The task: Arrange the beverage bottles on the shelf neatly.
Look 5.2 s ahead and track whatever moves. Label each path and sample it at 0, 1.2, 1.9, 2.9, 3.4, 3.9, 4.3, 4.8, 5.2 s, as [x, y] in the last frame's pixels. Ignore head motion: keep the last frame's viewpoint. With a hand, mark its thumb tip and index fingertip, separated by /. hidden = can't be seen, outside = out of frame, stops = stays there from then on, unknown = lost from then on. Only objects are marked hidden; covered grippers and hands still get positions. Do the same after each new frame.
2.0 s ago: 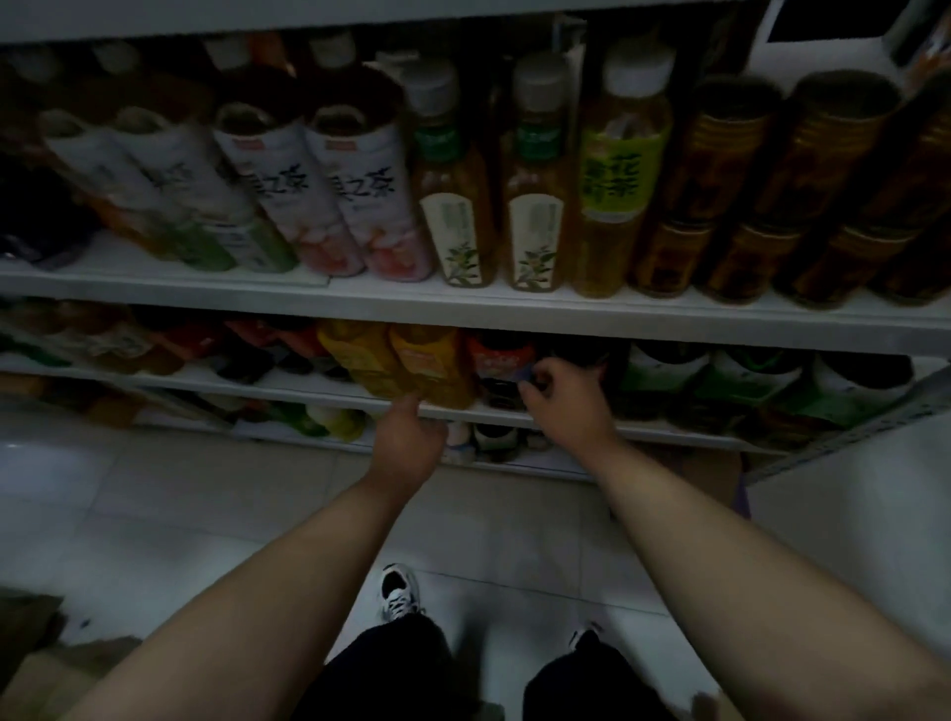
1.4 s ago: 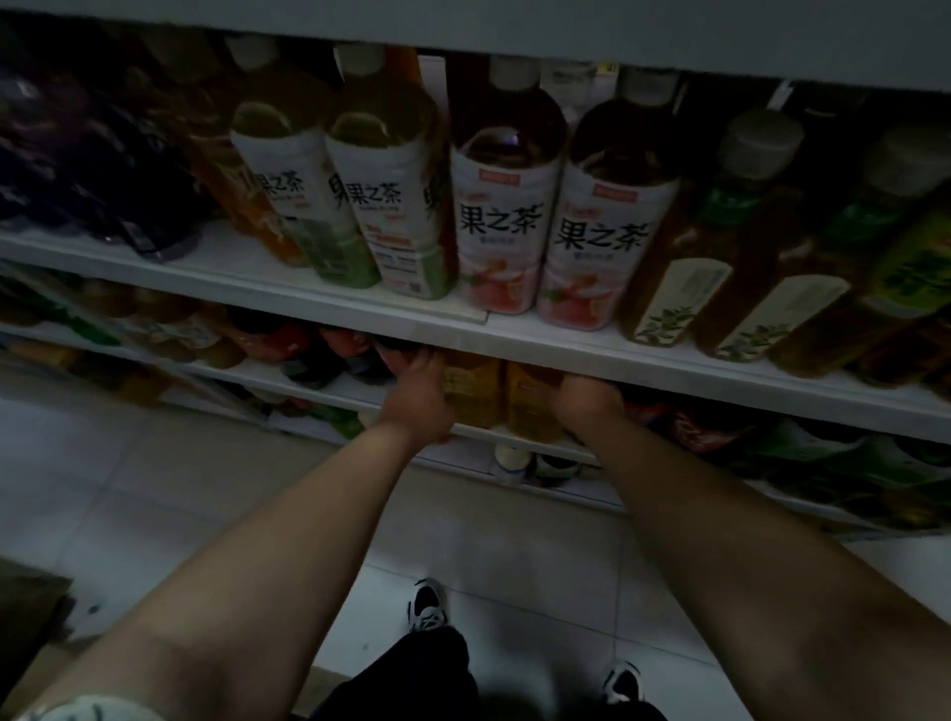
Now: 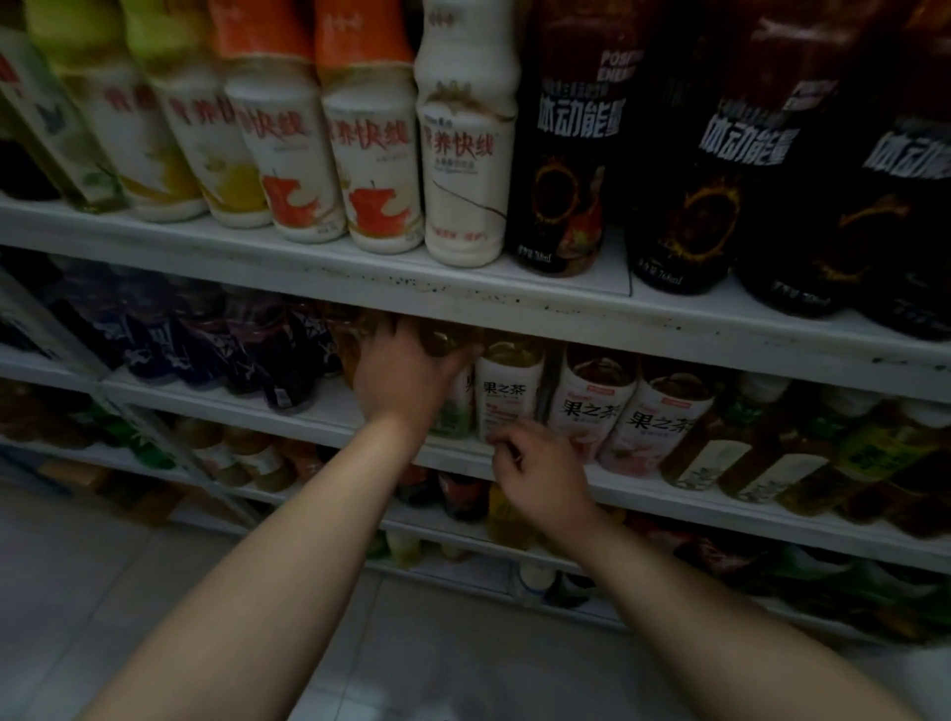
green fruit tea bottle with grapefruit label: [452, 387] [447, 383] [380, 376] stops
orange drink bottle: [348, 345] [348, 345] [348, 350] [331, 377] [332, 370] [338, 366] stops
orange drink bottle: [388, 363] [388, 363] [388, 363] [368, 380] [377, 370] [377, 373] [379, 373] [389, 373] [389, 373]
dark purple drink bottle: [273, 354] [273, 354] [273, 354] [273, 354] [273, 354] [273, 354] [273, 354] [289, 354] [292, 359]
dark purple drink bottle: [220, 342] [220, 342] [220, 342] [220, 342] [220, 342] [220, 342] [220, 342] [205, 352] [143, 293]
left hand: [478, 341]/[415, 318] [448, 365]/[436, 327] [324, 335]/[310, 298] [328, 334]/[305, 302] [322, 350]/[322, 318] [322, 352]/[321, 316] [275, 352]/[272, 308] [206, 303]/[191, 319] [250, 303]/[232, 301]
right hand: [498, 444]/[488, 437] [523, 342]/[530, 349] [392, 383]/[387, 356] [345, 308]/[371, 291] [351, 310]/[369, 296] [354, 309]/[355, 316] [351, 332]/[376, 317] [231, 373]/[268, 352] [210, 383]/[281, 362]

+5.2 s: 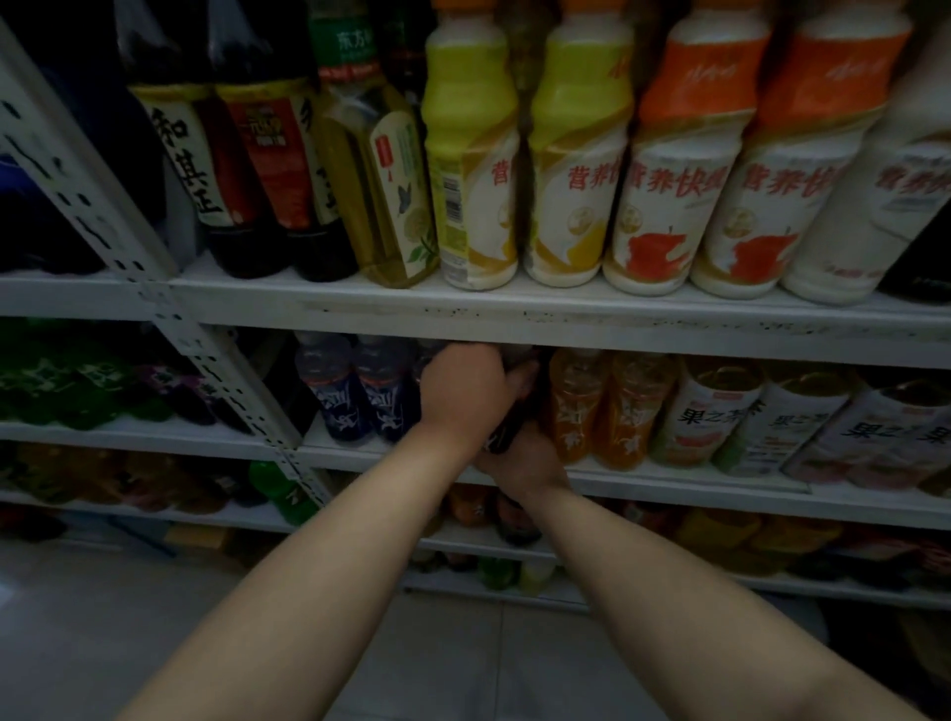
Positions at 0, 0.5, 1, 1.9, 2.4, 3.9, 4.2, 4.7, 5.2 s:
dark purple drink bottle: [431, 364] [431, 364] [440, 386] [452, 396] stops
left hand: [532, 359]/[497, 356] [510, 386]/[498, 337] [462, 403]/[421, 375] [465, 405]/[439, 370] [460, 432]/[444, 396] [410, 412]/[376, 408] [396, 416]/[370, 409] [404, 108]/[313, 51] [377, 145]/[321, 75]
right hand: [461, 442]/[502, 409] [493, 439]/[522, 410] [485, 462]/[525, 418] [496, 470]/[500, 454] [497, 460]/[496, 453] [436, 459]/[433, 465] [434, 439]/[431, 433] [430, 120]/[416, 94] outside

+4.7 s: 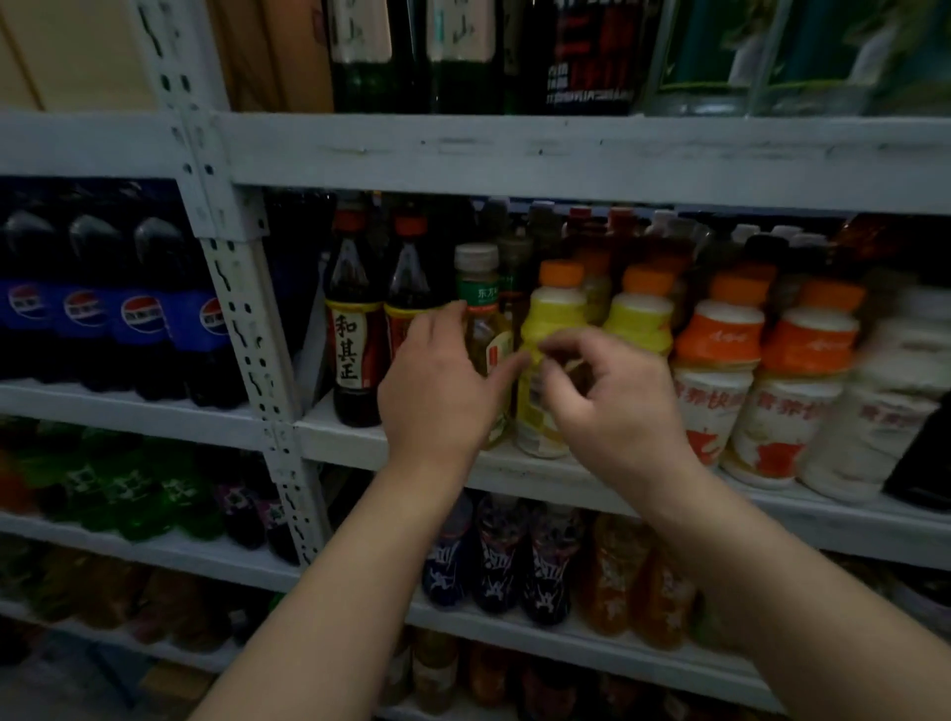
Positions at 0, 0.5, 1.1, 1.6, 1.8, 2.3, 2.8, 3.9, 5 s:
jasmine tea bottle with green neck label: [484, 342] [490, 364] stops
yellow milk drink bottle with orange cap: [551, 357] [551, 357] [551, 357] [551, 357] [571, 369] [557, 368] [559, 365] [558, 364] [557, 338]
yellow milk drink bottle with orange cap: [639, 324] [639, 324] [639, 324] [639, 324] [622, 372] [622, 372] [623, 371] [624, 377] [630, 352]
left hand: [522, 342]/[462, 300] [491, 355]/[459, 309] [493, 391]/[455, 335] [575, 358]/[548, 316] [603, 298]/[554, 247] [596, 309]/[573, 255] [588, 331]/[565, 254] [567, 333]/[563, 236] [735, 416]/[703, 346]
right hand: [544, 356]/[534, 339] [467, 261]/[459, 241] [465, 253]/[480, 240] [641, 267]/[637, 252] [636, 271]/[636, 279] [659, 273]/[632, 277] [656, 280]/[628, 276] [641, 284]/[646, 281] [809, 301]/[785, 270]

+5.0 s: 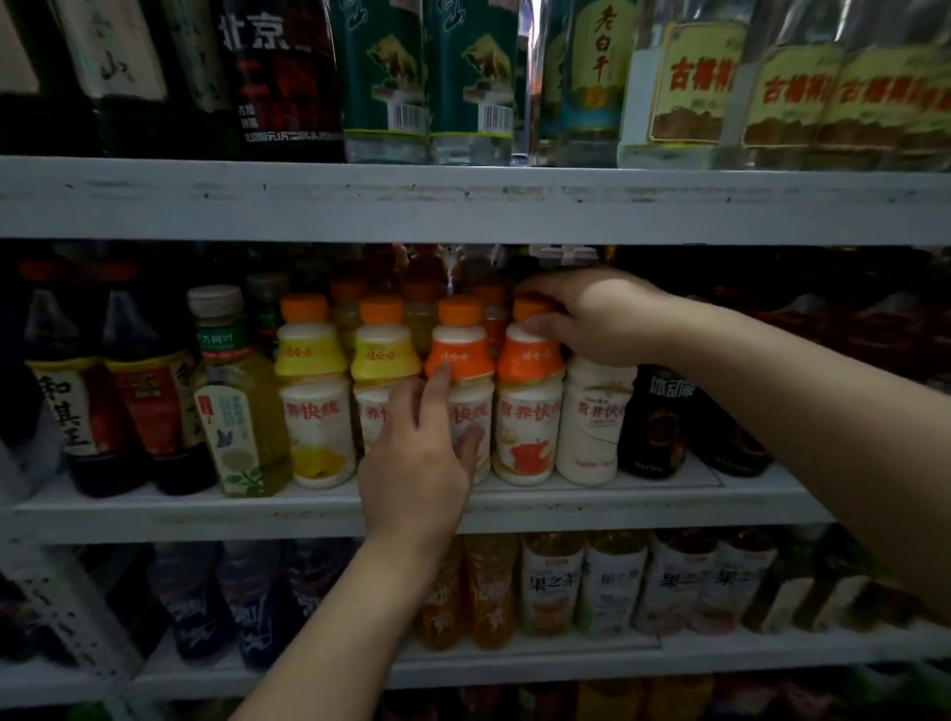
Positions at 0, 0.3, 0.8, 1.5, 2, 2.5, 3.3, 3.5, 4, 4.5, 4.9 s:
dark herbal tea bottle with red cap: [156, 389] [156, 389] [156, 389] [156, 389] [130, 385] [165, 389] [195, 387] [193, 385] [155, 393] stops
left hand: [477, 427]/[438, 365] [477, 439]/[441, 372] [473, 444]/[441, 375] [89, 449]/[44, 424] [79, 419]/[31, 363] [76, 430]/[69, 382] [82, 443]/[79, 399] [83, 442]/[81, 401] [111, 618]/[92, 579] [210, 627]/[200, 591] [204, 633]/[199, 593]
right hand: [518, 316]/[508, 288] [571, 329]/[561, 305] [583, 324]/[584, 320] [206, 442]/[204, 413] [57, 348]/[96, 283] [56, 300]/[102, 299] [71, 275]/[147, 288] [74, 276]/[143, 286] [172, 572]/[163, 579] [237, 640]/[276, 634] [238, 639]/[282, 624]

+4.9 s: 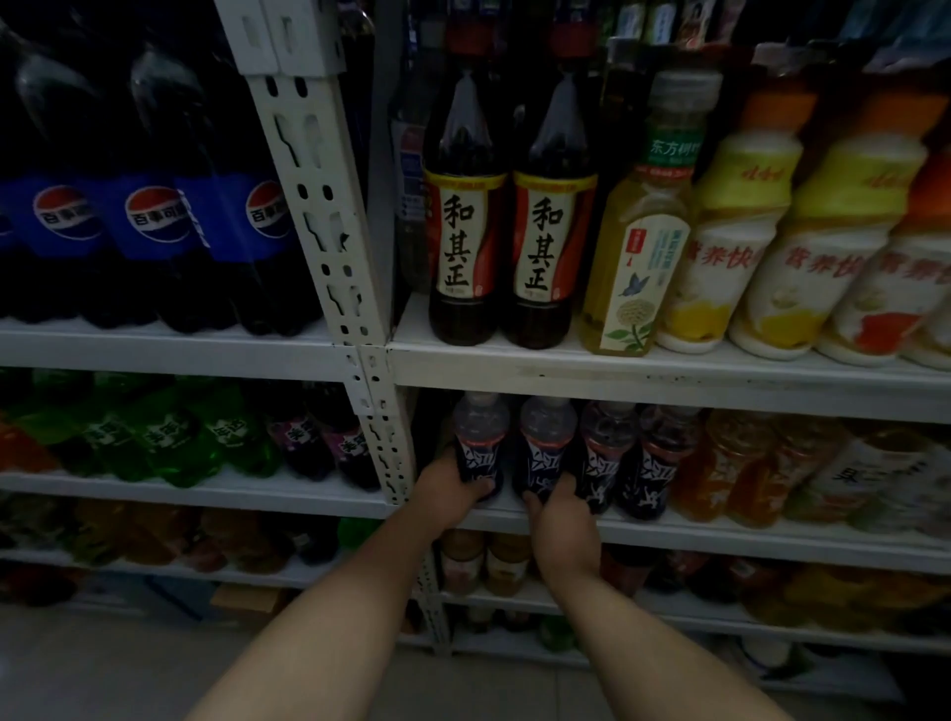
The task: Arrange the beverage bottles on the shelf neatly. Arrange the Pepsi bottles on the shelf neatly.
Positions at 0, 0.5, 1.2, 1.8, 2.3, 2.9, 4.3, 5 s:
dark soda bottle with purple label: [346, 439] [346, 439] [347, 427] [326, 436] [346, 434] [341, 437] stops
left hand: [492, 479]/[468, 444] [430, 539]/[418, 510] [363, 425]/[318, 407] [260, 425]/[241, 404] [304, 439]/[267, 420] [296, 441]/[261, 425] [303, 436]/[267, 413] [285, 442]/[271, 407]
right hand: [531, 488]/[561, 480] [494, 537]/[500, 542] [362, 520]/[357, 524] [299, 468]/[338, 412] [315, 443]/[368, 419] [307, 447]/[359, 422] [310, 457]/[364, 429] [310, 457]/[362, 435]

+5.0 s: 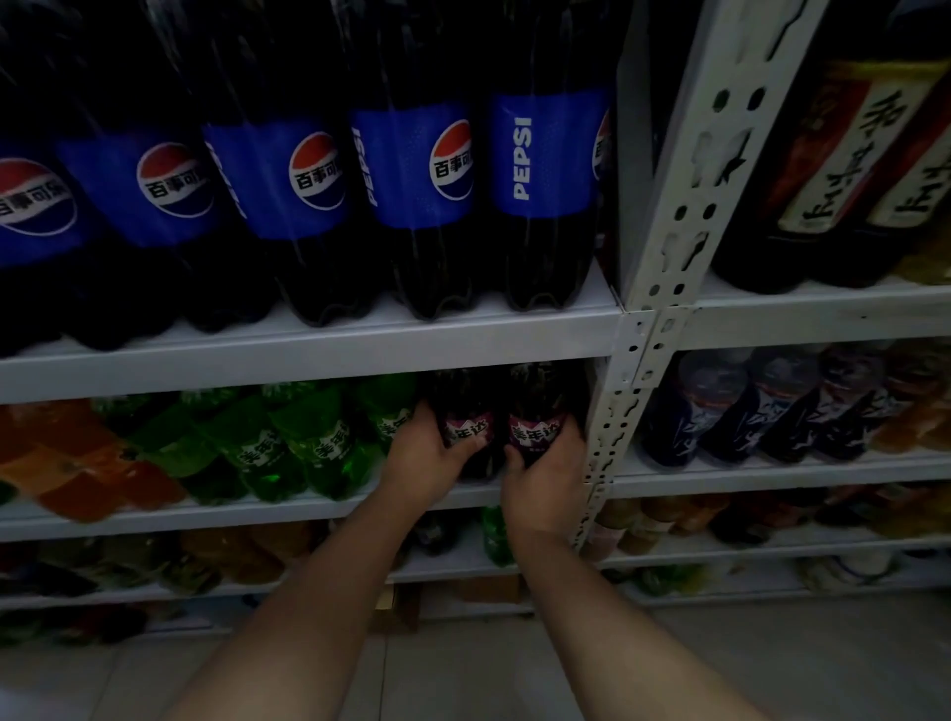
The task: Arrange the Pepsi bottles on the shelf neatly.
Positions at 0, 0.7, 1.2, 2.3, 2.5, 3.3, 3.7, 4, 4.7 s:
large Pepsi bottle: [551, 152] [551, 152] [551, 152] [560, 136] [553, 132] [551, 129] [545, 122] stops
large Pepsi bottle: [416, 161] [416, 161] [416, 161] [433, 147] [421, 145] [412, 142] [400, 137] stops
large Pepsi bottle: [278, 174] [278, 174] [278, 174] [278, 174] [278, 174] [278, 174] [292, 166] stops
left hand: [481, 432]/[443, 396] [484, 439]/[444, 400] [466, 433]/[440, 441] [475, 242]/[336, 92] [475, 265]/[343, 115] [468, 241]/[332, 83] [347, 216]/[196, 146] [342, 230]/[212, 130] [307, 222]/[221, 101]
right hand: [511, 445]/[565, 413] [509, 449]/[566, 413] [578, 275]/[613, 194] [482, 203]/[579, 125] [499, 205]/[571, 113] [502, 215]/[592, 108] [420, 277]/[444, 221] [374, 301]/[366, 271] [321, 308]/[319, 264]

